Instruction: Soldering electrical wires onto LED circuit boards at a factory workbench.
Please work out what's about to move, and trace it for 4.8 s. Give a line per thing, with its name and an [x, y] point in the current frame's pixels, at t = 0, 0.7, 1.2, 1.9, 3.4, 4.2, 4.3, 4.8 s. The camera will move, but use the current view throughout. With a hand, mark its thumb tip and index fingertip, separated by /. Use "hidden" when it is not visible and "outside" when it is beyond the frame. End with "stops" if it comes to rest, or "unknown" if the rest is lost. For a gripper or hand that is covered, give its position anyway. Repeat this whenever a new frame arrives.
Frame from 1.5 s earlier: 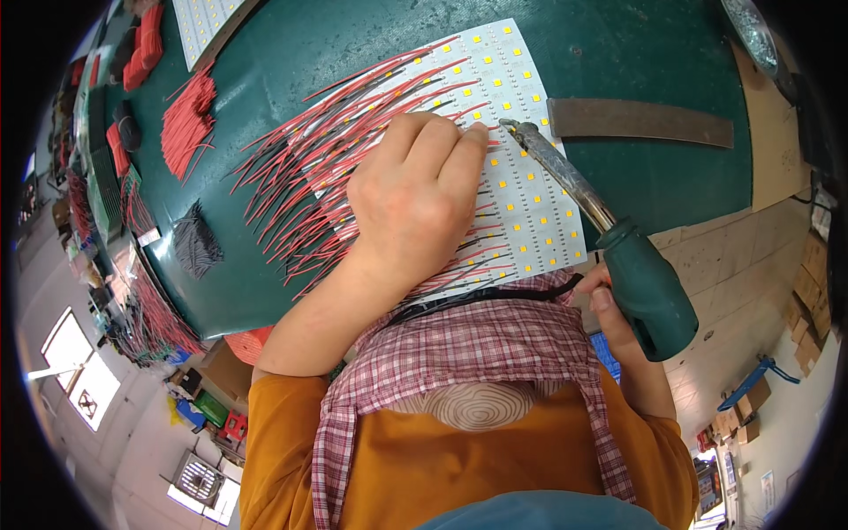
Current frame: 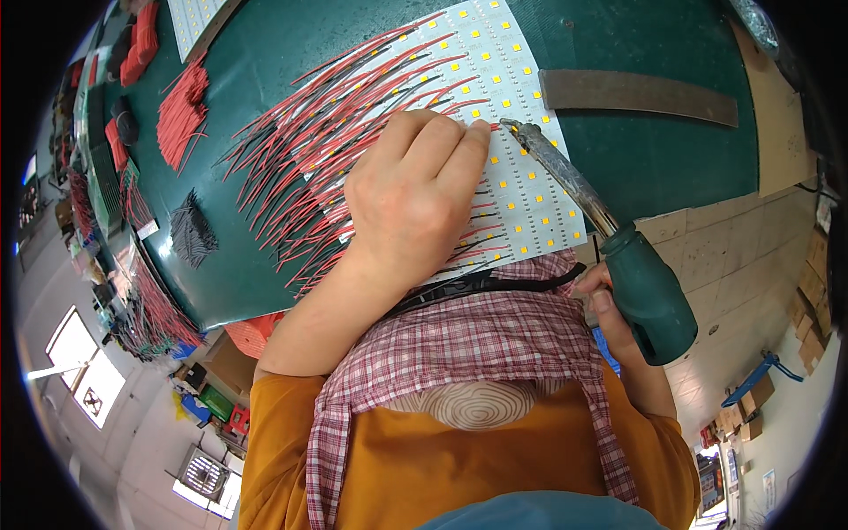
green soldering gun: [625, 249] [631, 248] [619, 264] [629, 259] [629, 227] [660, 225] [668, 215] [670, 198]
small bunch of red wires: [492, 126] [490, 125] [495, 145] [494, 138] [483, 100] hidden hidden hidden
left hand: [467, 157]/[481, 128] [463, 153]/[478, 128] [469, 165]/[481, 151] [466, 156]/[481, 143] [469, 117]/[467, 101] [470, 106]/[457, 103] [472, 103]/[459, 97] [188, 65]/[186, 55]
right hand: [577, 289]/[594, 260] [593, 295]/[597, 253] [586, 300]/[589, 285] [590, 297]/[590, 283] [586, 283]/[589, 253] [608, 279]/[615, 244] [617, 275]/[628, 240] [626, 251]/[638, 215]

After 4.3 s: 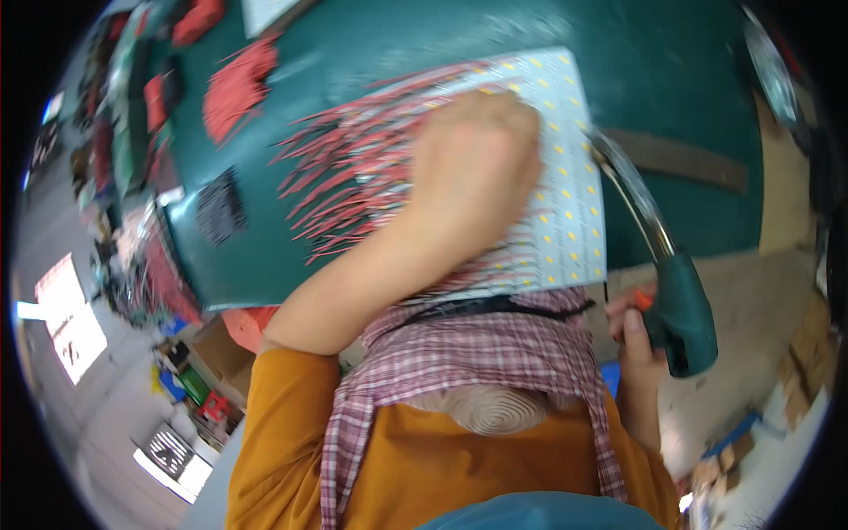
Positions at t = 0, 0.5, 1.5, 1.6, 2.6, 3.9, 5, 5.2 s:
green soldering gun: [674, 269] [679, 254] [665, 256] [662, 258] [616, 308] [609, 316] [614, 323] [612, 324]
few red wires: hidden hidden [317, 33] [334, 42] [538, 199] [533, 210] [531, 223] [532, 220]
left hand: [532, 147]/[522, 139] [259, 38]/[258, 27] [288, 37]/[299, 27] [308, 42]/[324, 34] [514, 217]/[529, 201] [508, 218]/[524, 213] [508, 233]/[520, 224] [512, 227]/[523, 220]
right hand: [624, 315]/[637, 286] [635, 295]/[649, 265] [616, 297]/[631, 264] [617, 299]/[631, 266] [583, 336]/[580, 327] [580, 342]/[581, 332] stops

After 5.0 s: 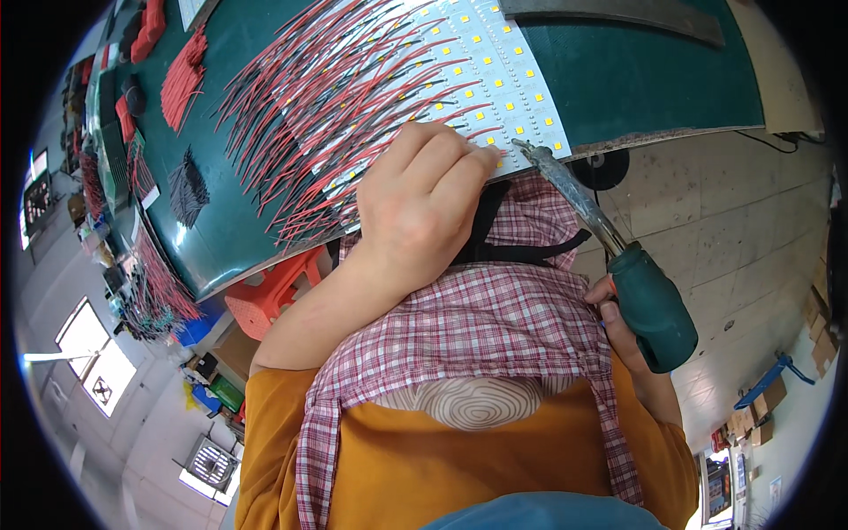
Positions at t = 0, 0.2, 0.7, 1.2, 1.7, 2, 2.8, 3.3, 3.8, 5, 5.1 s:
green soldering gun: [633, 268] [631, 268] [622, 275] [647, 234] [678, 107] [673, 120] [660, 140] [722, 153] [724, 146] [681, 155] [683, 159]
few red wires: [502, 152] [503, 148] [507, 151] [494, 65] outside outside [508, 12] hidden hidden hidden hidden
left hand: [477, 169]/[487, 155] [481, 162]/[490, 149] [479, 168]/[493, 152] [481, 184]/[504, 167] outside [467, 12]/[479, 3] [482, 37]/[485, 28] [488, 38]/[484, 34] [280, 76]/[287, 37] [183, 172]/[187, 165] [184, 171]/[187, 166]
right hand: [596, 298]/[593, 292] [597, 295]/[594, 289] [595, 297]/[597, 283] [609, 277]/[613, 240] [634, 182]/[628, 162] [632, 207]/[625, 183] [622, 220]/[618, 206] [668, 214]/[676, 170] [680, 210]/[692, 167] [636, 216]/[647, 169] [635, 218]/[645, 170]

